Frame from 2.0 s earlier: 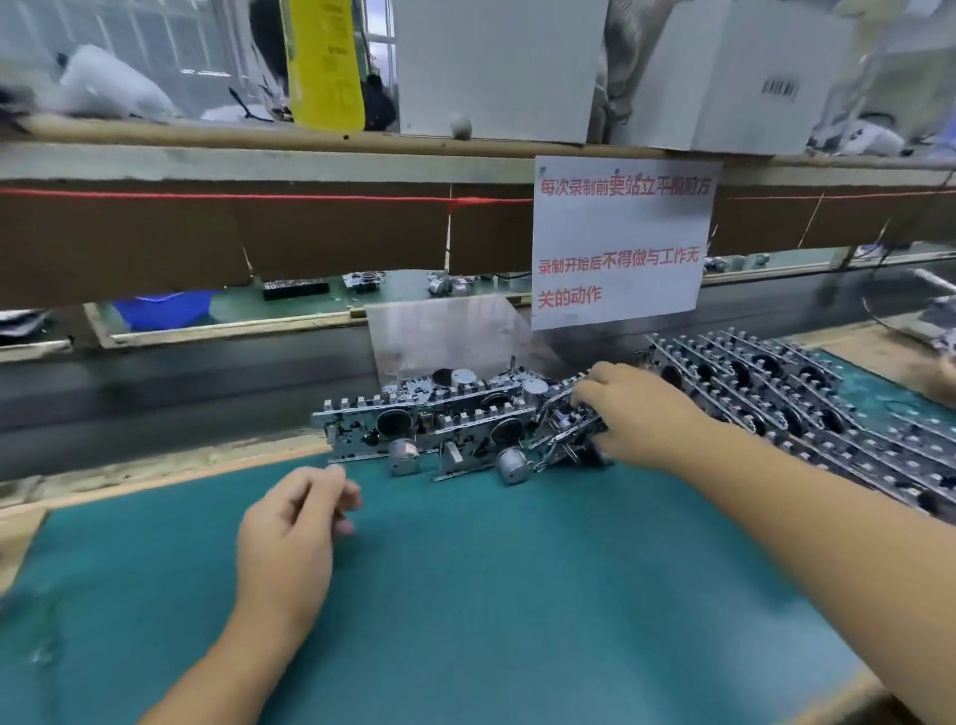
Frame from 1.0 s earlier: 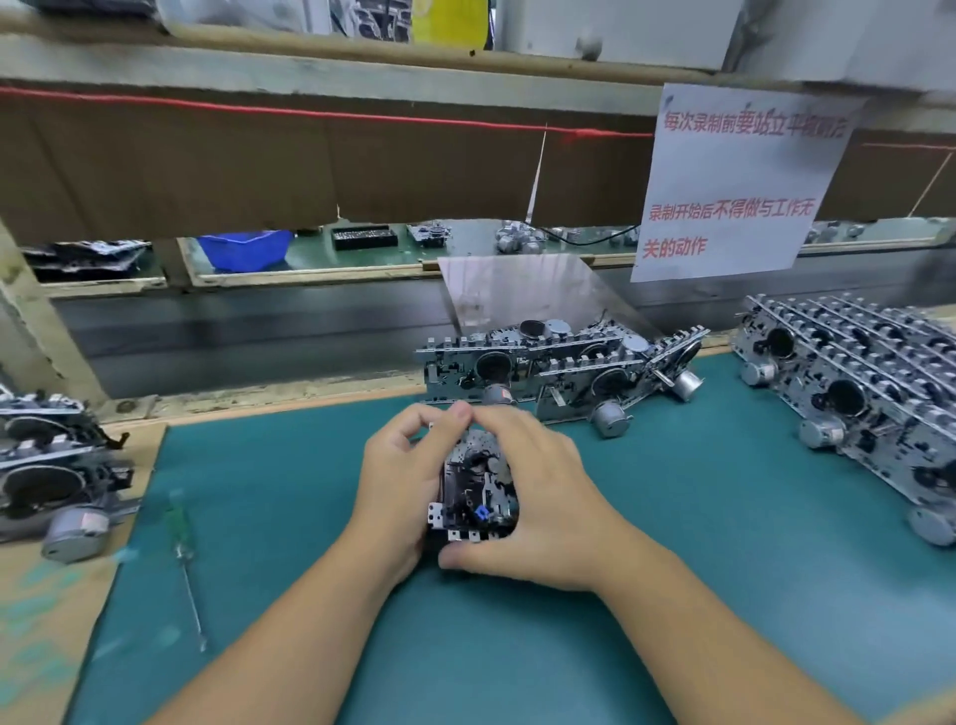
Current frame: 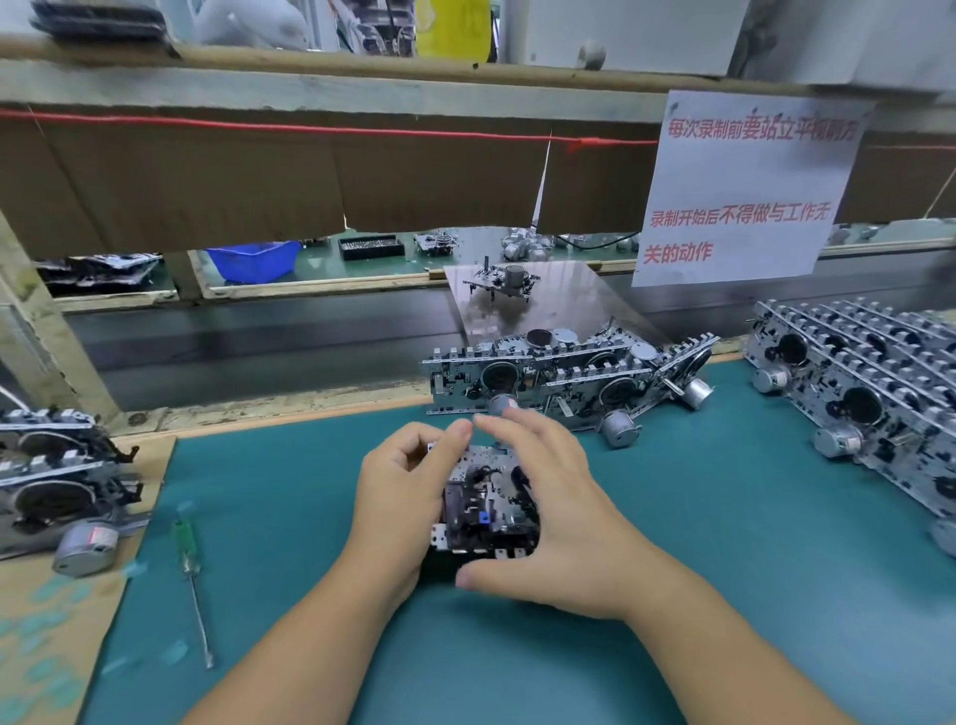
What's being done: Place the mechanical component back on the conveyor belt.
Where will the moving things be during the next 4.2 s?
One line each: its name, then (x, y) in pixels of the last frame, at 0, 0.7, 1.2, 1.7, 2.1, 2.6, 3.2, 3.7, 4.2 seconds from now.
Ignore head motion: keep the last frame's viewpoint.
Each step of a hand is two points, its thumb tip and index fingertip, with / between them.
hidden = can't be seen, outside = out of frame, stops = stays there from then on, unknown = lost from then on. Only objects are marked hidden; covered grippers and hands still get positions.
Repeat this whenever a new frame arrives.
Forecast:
left hand: (476, 421)/(459, 461) (457, 412)/(454, 444) (457, 414)/(453, 449) (463, 415)/(454, 452) (469, 417)/(459, 448) (467, 418)/(459, 445) (459, 417)/(463, 437) (435, 423)/(466, 433) (454, 406)/(471, 435)
right hand: (455, 580)/(467, 429) (477, 557)/(492, 498) (475, 556)/(493, 497) (467, 559)/(485, 407) (471, 559)/(487, 420) (491, 565)/(488, 416) (527, 566)/(504, 416) (517, 563)/(519, 482) (516, 538)/(518, 476)

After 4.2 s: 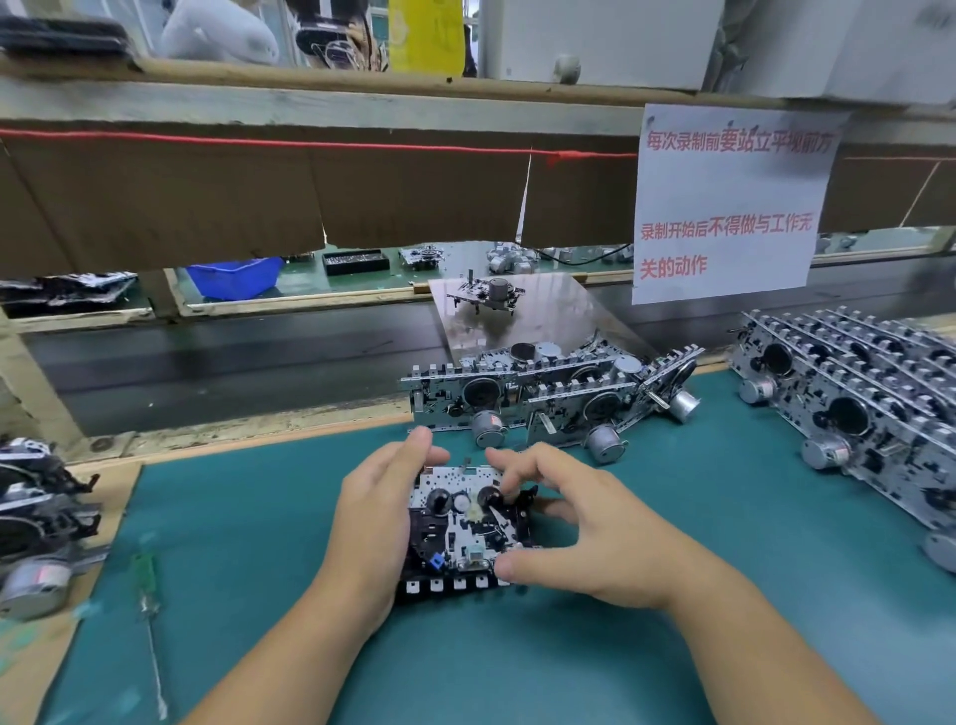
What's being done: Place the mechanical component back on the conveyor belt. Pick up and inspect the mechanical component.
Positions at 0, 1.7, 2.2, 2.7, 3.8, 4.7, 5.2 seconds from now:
metal cassette mechanism with motor: (465, 529) (458, 547) (486, 552) (517, 557) outside outside outside
left hand: (430, 427)/(450, 455) (442, 489)/(466, 481) unknown
right hand: (495, 566)/(498, 498) (473, 529)/(504, 576) (60, 616)/(129, 607) (562, 649)/(545, 522) outside outside (639, 412)/(617, 341)

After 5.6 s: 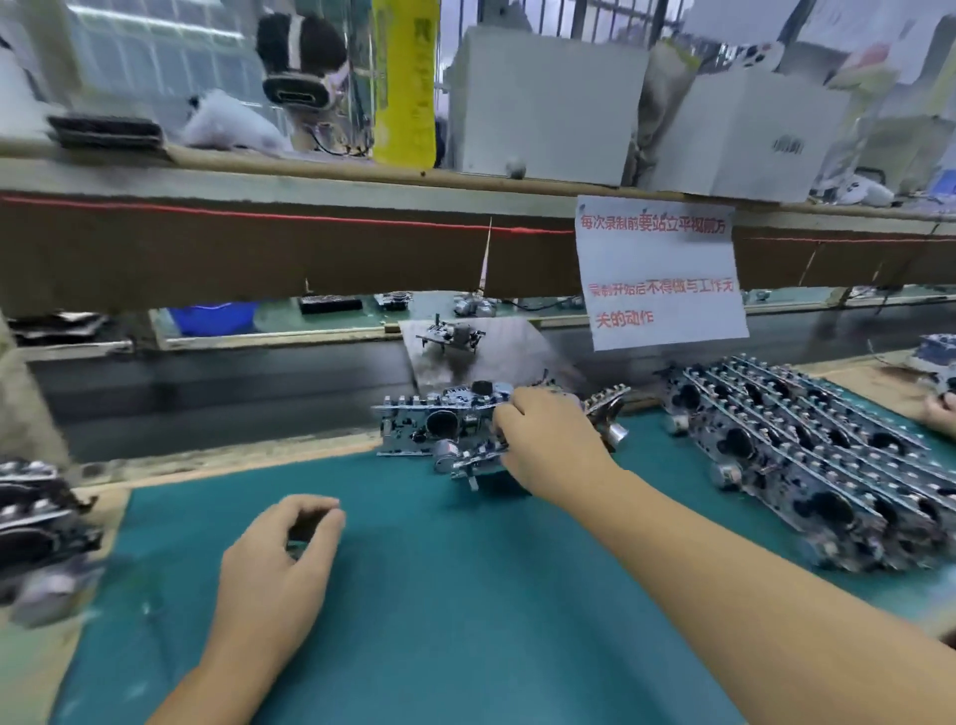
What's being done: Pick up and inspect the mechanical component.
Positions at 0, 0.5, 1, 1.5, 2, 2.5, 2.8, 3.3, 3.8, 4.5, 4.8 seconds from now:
metal cassette mechanism with motor: (493, 448) (354, 576) (358, 583) (362, 575) (384, 525) (384, 525) (382, 527) (382, 526) (388, 536) stops
left hand: (336, 515)/(345, 515) (354, 500)/(354, 496) (373, 501)/(367, 494) (368, 497)/(365, 496) (369, 503)/(374, 539) (364, 493)/(385, 526) (369, 498)/(385, 529) (371, 493)/(373, 481) (359, 492)/(380, 477) (350, 490)/(370, 478) (343, 487)/(360, 480)
right hand: (512, 434)/(509, 422) (319, 647)/(364, 493) (309, 647)/(363, 510) (316, 619)/(372, 501) (349, 593)/(401, 463) (349, 591)/(393, 470) (348, 591)/(392, 470) (353, 578)/(397, 469) (362, 621)/(396, 481) (379, 615)/(394, 481) (396, 617)/(407, 454)

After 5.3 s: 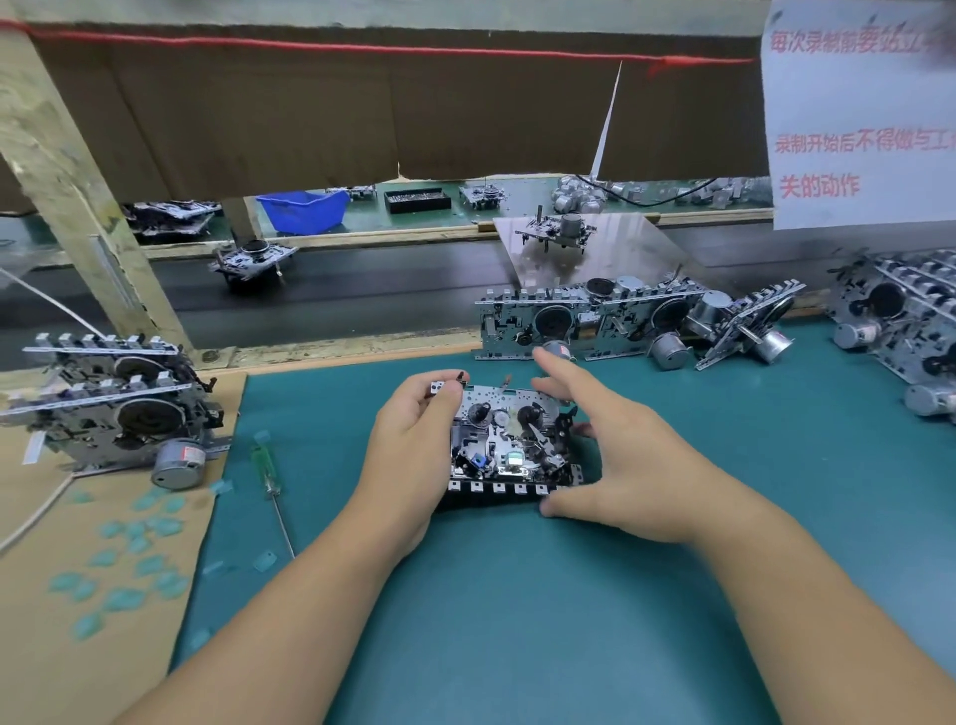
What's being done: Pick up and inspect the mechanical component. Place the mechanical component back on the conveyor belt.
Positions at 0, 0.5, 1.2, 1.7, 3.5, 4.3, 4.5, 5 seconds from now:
metal cassette mechanism with motor: (506, 442) (511, 444) (517, 454) (517, 452) (503, 451) outside outside hidden
left hand: (457, 381)/(472, 371) (459, 381)/(458, 366) (457, 417)/(515, 408) (461, 411)/(508, 414) (470, 411)/(513, 389) outside outside outside
right hand: (535, 511)/(533, 346) (551, 514)/(526, 389) (552, 484)/(530, 420) (553, 482)/(555, 445) (521, 520)/(491, 427) outside outside outside

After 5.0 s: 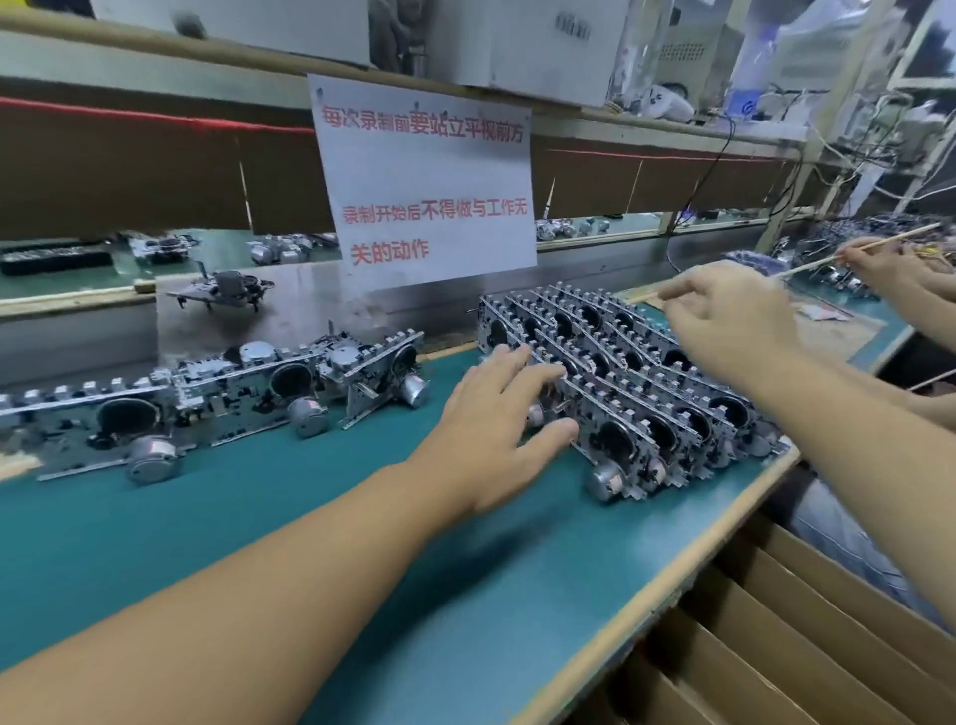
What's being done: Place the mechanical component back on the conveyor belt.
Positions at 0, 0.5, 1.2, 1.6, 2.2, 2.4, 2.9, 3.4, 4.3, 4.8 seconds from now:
metal cassette mechanism with motor: (381, 375) (379, 383) outside outside outside outside outside outside outside outside
left hand: (568, 419)/(564, 364) (94, 502)/(105, 526) outside outside outside outside outside outside outside outside
right hand: (675, 300)/(659, 297) (397, 380)/(364, 353) outside outside outside outside outside outside outside outside

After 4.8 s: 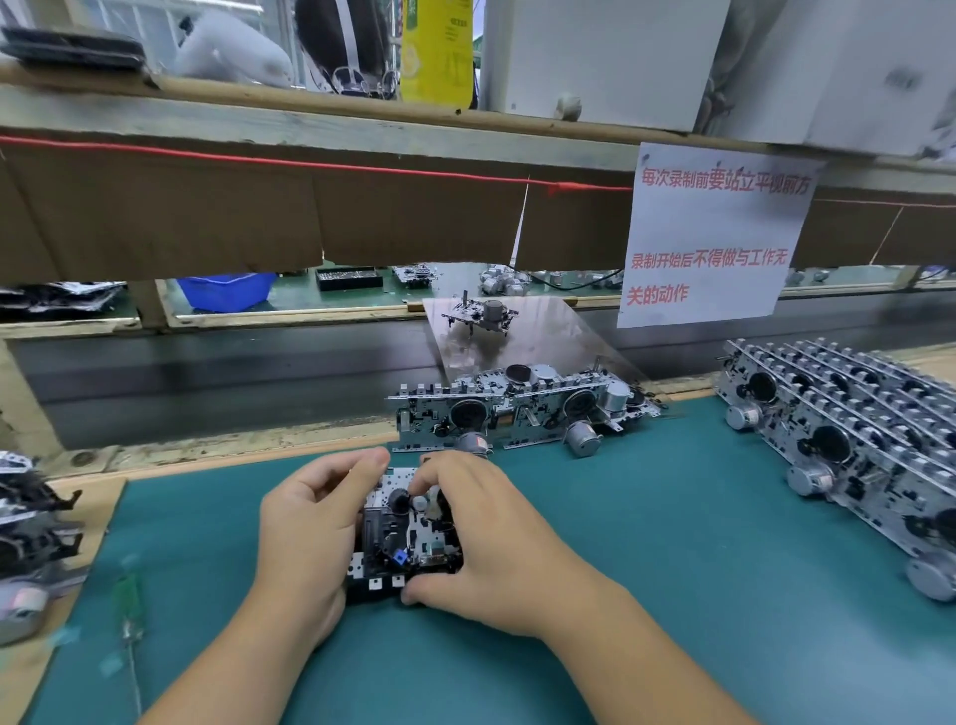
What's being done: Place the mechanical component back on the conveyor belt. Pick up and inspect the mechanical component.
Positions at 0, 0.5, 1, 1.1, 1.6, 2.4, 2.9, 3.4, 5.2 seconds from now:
metal cassette mechanism with motor: (402, 532) (405, 532) (408, 529) (408, 527) (418, 527) (417, 523) (416, 531) (416, 534) (425, 523)
left hand: (387, 453)/(386, 446) (383, 453)/(383, 453) (381, 453)/(383, 455) (382, 451)/(384, 455) (380, 451)/(385, 455) (375, 448)/(383, 455) (391, 460)/(402, 463) (404, 486)/(405, 463) (372, 481)/(396, 466)
right hand: (399, 597)/(409, 496) (406, 593)/(390, 461) (415, 591)/(398, 452) (417, 589)/(398, 455) (438, 593)/(424, 433) (454, 587)/(433, 438) (442, 578)/(439, 493) (435, 555)/(447, 511) (416, 569)/(409, 476)

